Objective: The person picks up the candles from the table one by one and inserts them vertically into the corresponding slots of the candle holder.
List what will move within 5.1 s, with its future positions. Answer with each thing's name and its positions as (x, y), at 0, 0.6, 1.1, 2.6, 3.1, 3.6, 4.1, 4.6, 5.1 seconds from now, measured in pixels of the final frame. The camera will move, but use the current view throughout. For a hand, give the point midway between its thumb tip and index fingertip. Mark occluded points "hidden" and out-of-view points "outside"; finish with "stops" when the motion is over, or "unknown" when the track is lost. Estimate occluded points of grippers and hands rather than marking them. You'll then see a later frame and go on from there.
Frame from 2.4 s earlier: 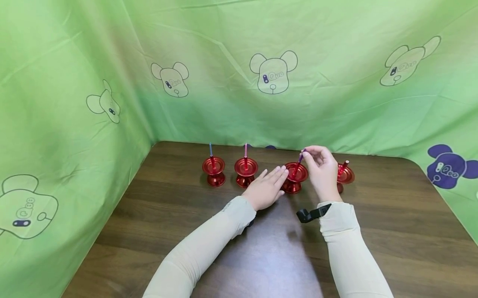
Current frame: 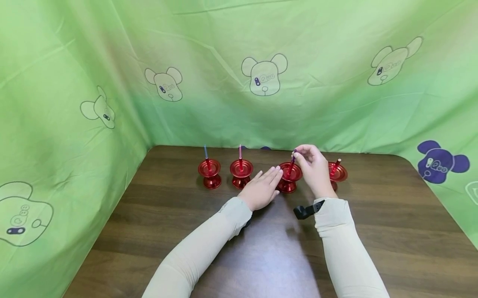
right hand: (308, 151) (310, 150) (324, 155) (349, 194) (345, 202) (347, 203) (348, 203) (347, 203) (350, 199)

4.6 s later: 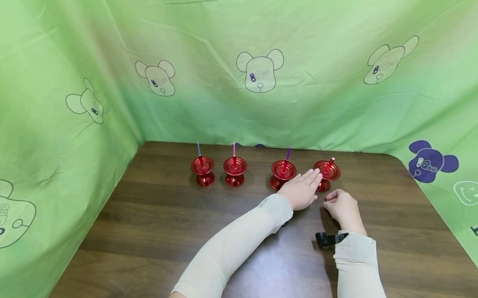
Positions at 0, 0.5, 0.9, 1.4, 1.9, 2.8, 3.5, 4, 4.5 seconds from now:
right hand: (340, 202) (343, 198) (349, 192) (351, 188) (353, 180) (359, 150) (356, 144) stops

